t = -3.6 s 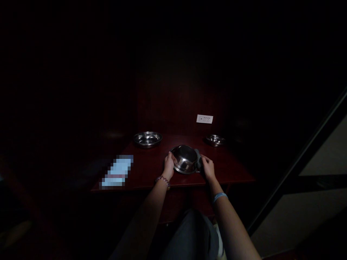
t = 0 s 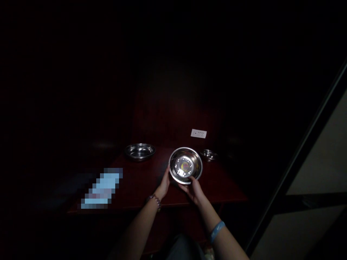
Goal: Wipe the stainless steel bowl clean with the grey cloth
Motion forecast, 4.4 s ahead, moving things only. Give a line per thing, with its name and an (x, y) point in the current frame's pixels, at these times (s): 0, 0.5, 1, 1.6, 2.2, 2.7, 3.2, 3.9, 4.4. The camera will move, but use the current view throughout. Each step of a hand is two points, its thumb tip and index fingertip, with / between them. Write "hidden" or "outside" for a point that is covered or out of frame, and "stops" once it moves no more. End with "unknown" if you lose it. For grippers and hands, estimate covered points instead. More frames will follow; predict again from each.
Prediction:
stainless steel bowl with sticker: (185, 165) (173, 164) (169, 162) (168, 163) (169, 163) (169, 163) (169, 163) (171, 164) (174, 165)
grey cloth: hidden (189, 173) (189, 174) (191, 180) (190, 178) (191, 181) (195, 181) (194, 191) (203, 156)
left hand: (169, 166)/(172, 163) (159, 165)/(166, 162) (154, 165)/(162, 159) (153, 166)/(161, 159) (153, 165)/(161, 159) (154, 166)/(162, 160) (154, 166)/(162, 160) (156, 165)/(163, 160) (160, 164)/(166, 161)
right hand: (187, 176)/(184, 174) (192, 171)/(188, 176) (190, 181)/(192, 175) (194, 194)/(191, 186) (189, 185)/(192, 174) (196, 181)/(195, 180) (211, 180)/(211, 172) (192, 213)/(190, 188) (206, 164)/(203, 157)

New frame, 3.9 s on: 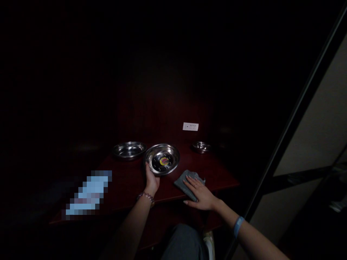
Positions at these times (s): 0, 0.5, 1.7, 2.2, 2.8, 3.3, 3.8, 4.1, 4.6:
stainless steel bowl with sticker: (163, 160) (166, 161) (172, 157) (171, 158) (177, 155) (171, 156) (176, 153) stops
grey cloth: (189, 183) (195, 149) (183, 162) (177, 166) (185, 163) (182, 164) (184, 163) (177, 167) (179, 167)
left hand: (147, 163)/(155, 156) (152, 161)/(158, 157) (166, 163)/(160, 155) (163, 165)/(163, 163) (176, 167)/(175, 162) (159, 160)/(161, 160) (172, 165)/(171, 160) (162, 160)/(166, 158) (171, 163)/(163, 156)
right hand: (187, 204)/(184, 182) (198, 156)/(195, 150) (180, 161)/(178, 160) (175, 164)/(174, 162) (181, 161)/(180, 159) (181, 161)/(181, 160) (181, 161)/(180, 159) (173, 166)/(173, 162) (181, 160)/(183, 156)

